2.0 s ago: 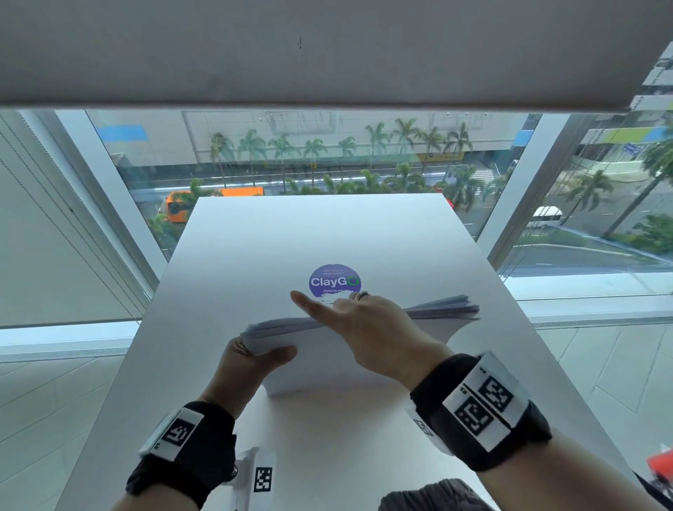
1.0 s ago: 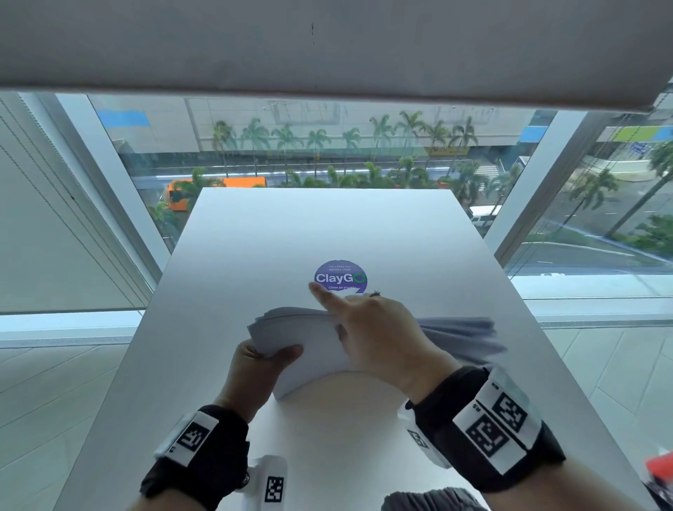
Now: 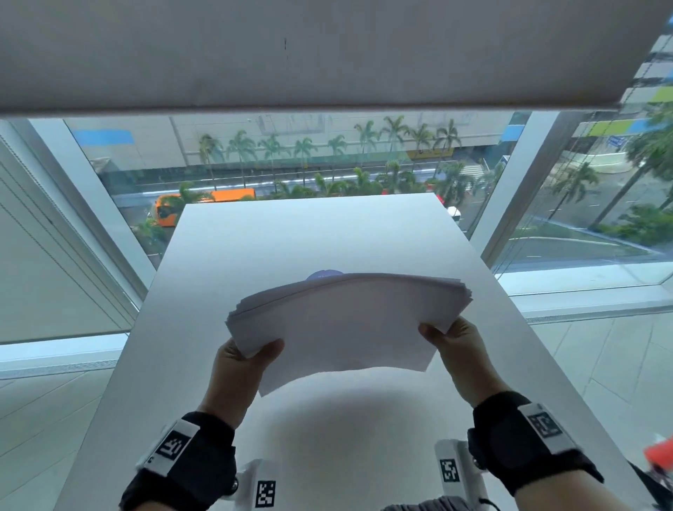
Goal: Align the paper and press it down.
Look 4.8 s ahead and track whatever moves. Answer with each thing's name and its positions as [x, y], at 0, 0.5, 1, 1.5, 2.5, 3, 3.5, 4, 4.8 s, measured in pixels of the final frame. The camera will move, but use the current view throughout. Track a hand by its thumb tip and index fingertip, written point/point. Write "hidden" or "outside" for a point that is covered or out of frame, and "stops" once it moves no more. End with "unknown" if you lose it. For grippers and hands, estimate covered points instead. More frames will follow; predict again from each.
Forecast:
stack of white paper: [348, 322] [345, 343] [347, 334] [338, 344] [339, 339] [336, 346] [337, 345] [339, 347] [344, 343]
left hand: [278, 343]/[279, 339] [285, 353]/[280, 324] [282, 343]/[277, 335] [276, 344]/[275, 331] [278, 345]/[278, 331] [272, 351]/[275, 334] [276, 359]/[275, 336] [275, 360]/[275, 337] [272, 344]/[271, 341]
right hand: [419, 327]/[418, 321] [407, 334]/[418, 306] [419, 327]/[416, 322] [357, 307]/[373, 235] [306, 336]/[280, 280] [389, 326]/[398, 253] [428, 321]/[437, 258] [427, 317]/[440, 257] [430, 322]/[430, 311]

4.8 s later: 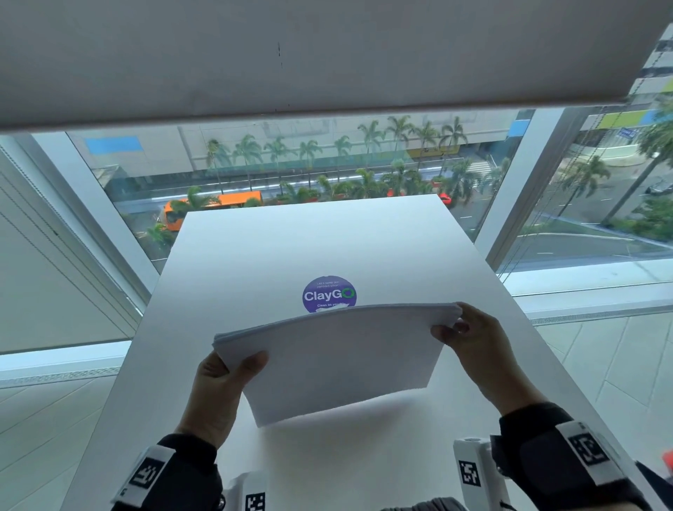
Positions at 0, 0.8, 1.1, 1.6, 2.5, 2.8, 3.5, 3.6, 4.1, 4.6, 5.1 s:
stack of white paper: [342, 355] [346, 368] [349, 370] [350, 370] [348, 370] [345, 370] stops
left hand: [269, 357]/[268, 354] [313, 359]/[311, 301] [308, 392]/[310, 316] [267, 374]/[253, 293] [341, 374]/[331, 302] [391, 364]/[396, 289] [396, 351]/[409, 273] [348, 346]/[346, 260] [270, 392]/[262, 355] [280, 372]/[277, 356] [280, 383]/[278, 360]
right hand: [431, 331]/[430, 321] [416, 361]/[415, 347] [415, 362]/[413, 347] [416, 361]/[413, 352] [417, 362]/[413, 348] [416, 360]/[409, 345] [415, 364]/[410, 350] [415, 364]/[411, 351] [411, 358]/[412, 347] [437, 340]/[430, 325] [412, 351]/[406, 291]

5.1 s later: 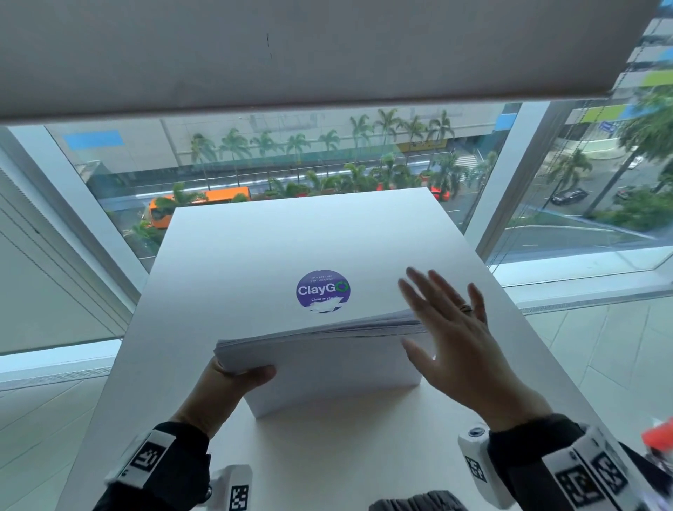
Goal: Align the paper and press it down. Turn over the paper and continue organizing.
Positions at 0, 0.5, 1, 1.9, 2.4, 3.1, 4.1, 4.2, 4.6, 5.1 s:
stack of white paper: [335, 360] [335, 359] [334, 359] [332, 367] [334, 347] [347, 330] [349, 337] [349, 341] [346, 340] [345, 324]
left hand: [275, 377]/[273, 354] [281, 366]/[278, 359] [286, 369]/[277, 357] [276, 372]/[276, 376] [283, 357]/[280, 348] [287, 340]/[283, 338] [285, 340]/[279, 323] [292, 340]/[282, 322] [278, 329]/[267, 322] [277, 317]/[260, 323]
right hand: [406, 341]/[400, 282] [379, 352]/[388, 284] [373, 351]/[368, 280] [404, 333]/[399, 335] [402, 316]/[389, 303] [408, 305]/[416, 309] [432, 319]/[434, 309] [427, 326]/[430, 312] [431, 315]/[432, 308] [436, 300]/[442, 302]

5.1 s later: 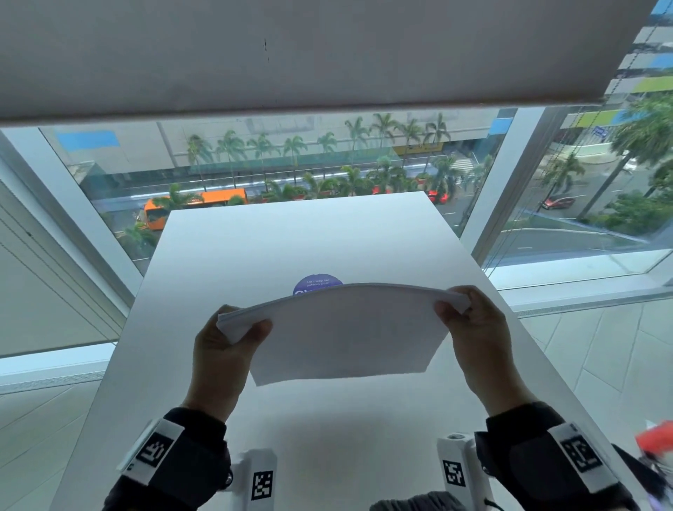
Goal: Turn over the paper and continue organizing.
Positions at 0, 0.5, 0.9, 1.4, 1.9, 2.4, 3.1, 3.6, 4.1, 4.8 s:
stack of white paper: [343, 331] [340, 345] [337, 341] [325, 295] [333, 328] [332, 329] stops
left hand: [273, 323]/[256, 329] [276, 346]/[272, 341] [279, 330]/[270, 329] [279, 312]/[276, 294] [282, 315]/[283, 304] [284, 317]/[279, 303] [289, 334]/[294, 313] stops
right hand: [434, 306]/[440, 309] [396, 329]/[401, 320] [341, 303]/[320, 304] [383, 290]/[379, 280] [387, 310]/[382, 300] [398, 280]/[409, 241] [359, 316]/[349, 248] [304, 315]/[292, 244] [299, 313]/[291, 243] [389, 316]/[411, 236]

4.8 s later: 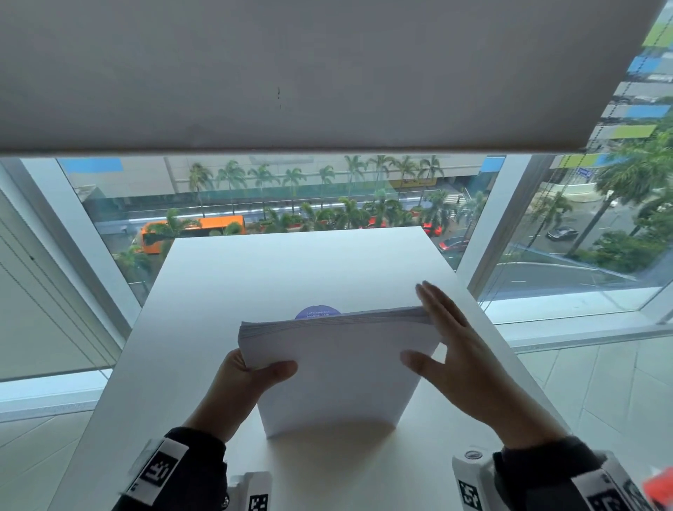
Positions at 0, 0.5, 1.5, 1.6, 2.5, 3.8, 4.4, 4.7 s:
left hand: [294, 369]/[301, 351] [298, 379]/[300, 350] [294, 378]/[297, 353] [294, 378]/[298, 356] [306, 381]/[310, 368] [299, 360]/[302, 348] [301, 368]/[306, 356] [300, 370]/[307, 358]
right hand: [394, 352]/[415, 274] [425, 364]/[429, 305] [396, 375]/[391, 346] [395, 374]/[393, 350] [421, 388]/[439, 347] [407, 348]/[399, 306] [383, 348]/[373, 281] [385, 343]/[372, 283]

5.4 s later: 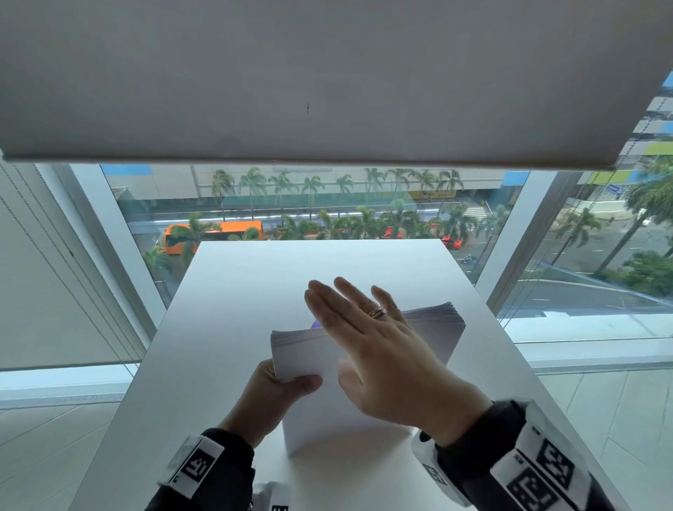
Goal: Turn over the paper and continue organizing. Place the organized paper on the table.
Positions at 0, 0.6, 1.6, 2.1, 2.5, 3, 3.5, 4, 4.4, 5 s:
stack of white paper: [360, 374] [367, 376] [359, 394] [355, 392] [354, 391] [354, 393] [355, 391] [354, 388] [348, 359] [335, 344]
left hand: [321, 381]/[329, 364] [334, 374]/[339, 378] [296, 378]/[294, 371] [275, 351]/[266, 389] [255, 338]/[274, 357] [279, 377]/[267, 356] [282, 407]/[278, 383] [274, 431]/[279, 407] [275, 413]/[283, 396] [272, 372]/[267, 344]
right hand: [346, 361]/[313, 296] [386, 350]/[375, 327] [426, 395]/[418, 381] [420, 384]/[421, 375] [450, 349]/[438, 366] [434, 385]/[432, 376] [437, 420]/[423, 410] [433, 434]/[428, 435] [432, 411]/[412, 401] [407, 365]/[388, 353]

